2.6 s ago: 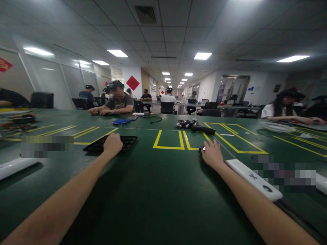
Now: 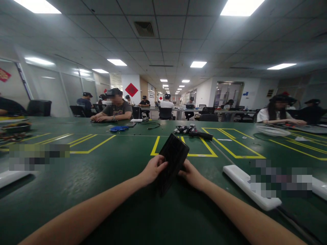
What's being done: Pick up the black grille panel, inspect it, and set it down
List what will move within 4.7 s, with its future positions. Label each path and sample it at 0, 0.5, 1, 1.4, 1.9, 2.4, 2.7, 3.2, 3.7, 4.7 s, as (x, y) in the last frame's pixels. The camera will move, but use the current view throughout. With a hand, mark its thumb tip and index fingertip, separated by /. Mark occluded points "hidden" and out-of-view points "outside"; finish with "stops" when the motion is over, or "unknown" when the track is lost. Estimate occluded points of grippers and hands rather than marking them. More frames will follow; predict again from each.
black grille panel: (172, 162) (176, 169) (177, 168) (177, 168) (177, 168) (176, 169) (178, 168) (176, 170) (177, 169) hidden
left hand: (168, 163)/(166, 162) (167, 166)/(166, 163) (162, 160)/(159, 164) (166, 167)/(166, 165) (167, 166)/(165, 167) (164, 161)/(163, 170) (168, 164)/(164, 171) (168, 162)/(163, 170) (164, 163)/(163, 162) unknown
right hand: (176, 172)/(172, 162) (174, 171)/(168, 162) (175, 172)/(169, 161) (175, 172)/(167, 165) (176, 172)/(169, 163) (174, 172)/(168, 163) (176, 172)/(170, 164) (174, 173)/(169, 165) (175, 172)/(168, 164) (201, 160)/(201, 155)

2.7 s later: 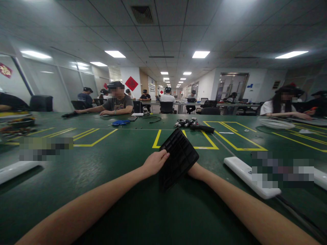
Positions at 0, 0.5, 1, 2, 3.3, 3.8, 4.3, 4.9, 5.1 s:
black grille panel: (178, 158) (176, 160) (177, 159) hidden (107, 146) (107, 146) (108, 145) (168, 150) (171, 154)
small black module with white label: hidden hidden hidden (201, 149) (203, 148) (203, 148) (203, 148) (182, 153) hidden
left hand: (168, 155)/(164, 161) (168, 153)/(164, 160) (164, 153)/(163, 153) unknown
right hand: (176, 162)/(170, 154) (175, 163)/(169, 155) (175, 162)/(168, 154) (201, 151)/(201, 146) (202, 151)/(203, 147) (204, 151)/(204, 147) (203, 150)/(203, 146) (179, 157)/(176, 147) (176, 160)/(172, 150)

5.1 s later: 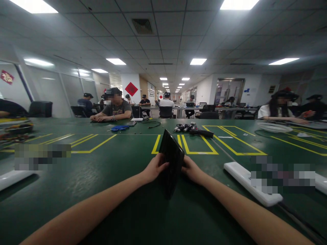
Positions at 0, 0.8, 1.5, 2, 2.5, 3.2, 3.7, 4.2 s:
left hand: (168, 163)/(166, 158) (152, 159)/(153, 154) (165, 160)/(163, 161) (167, 162)/(166, 162) (165, 161)/(164, 164) (164, 161)/(162, 160) (163, 161)/(159, 158) unknown
right hand: (177, 168)/(173, 157) (175, 168)/(168, 159) (173, 167)/(166, 160) (173, 167)/(166, 159) (173, 168)/(166, 160) (173, 169)/(166, 161) (178, 166)/(173, 157) (203, 157)/(204, 152)

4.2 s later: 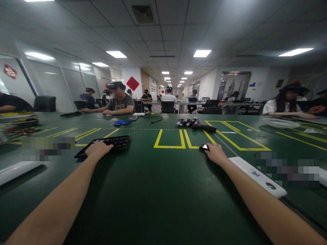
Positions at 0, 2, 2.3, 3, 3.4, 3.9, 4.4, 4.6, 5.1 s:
black grille panel: hidden (107, 146) (125, 148) (177, 153) (180, 157) (179, 157) stops
right hand: (206, 150)/(206, 146) (206, 151)/(206, 147) (206, 150)/(205, 146) (181, 160)/(177, 152) (177, 160)/(171, 153) (176, 160)/(172, 151) (177, 159)/(171, 150) (176, 160)/(170, 152) (174, 159)/(168, 152)

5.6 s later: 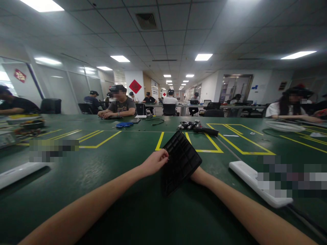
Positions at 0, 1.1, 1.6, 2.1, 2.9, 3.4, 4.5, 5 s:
black grille panel: (180, 162) (141, 139) (117, 147) (118, 147) (118, 147) (118, 147) (178, 159) (182, 161)
small black module with white label: hidden (200, 148) (204, 151) (207, 152) (207, 152) (207, 152) hidden hidden
left hand: (168, 160)/(168, 159) (140, 142)/(133, 145) (125, 140)/(124, 142) (155, 153)/(153, 153) (154, 155)/(151, 154) unknown
right hand: (177, 163)/(171, 155) (201, 152)/(199, 145) (204, 153)/(205, 145) (185, 163)/(183, 158) (206, 155)/(205, 150) (206, 155)/(206, 150) (181, 164)/(177, 156) (181, 166)/(174, 157)

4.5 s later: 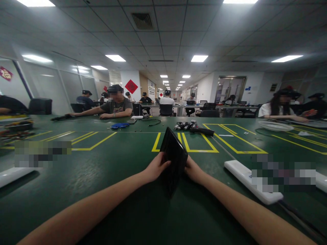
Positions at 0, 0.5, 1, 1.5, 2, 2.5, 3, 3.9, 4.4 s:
black grille panel: (173, 161) (178, 162) (178, 163) (177, 164) (178, 163) (179, 163) (179, 163) (118, 147) (114, 149)
left hand: (170, 161)/(169, 157) (157, 158)/(157, 156) (164, 160)/(166, 159) (163, 165)/(167, 163) (165, 162)/(167, 163) (167, 163)/(168, 161) (166, 158)/(165, 158) (125, 146)/(117, 151) (147, 153)/(148, 154)
right hand: (177, 165)/(172, 158) (176, 167)/(170, 159) (175, 167)/(168, 159) (175, 167)/(168, 158) (176, 167)/(168, 160) (176, 167)/(170, 159) (177, 166)/(170, 158) (203, 152)/(202, 148) (187, 159)/(186, 153)

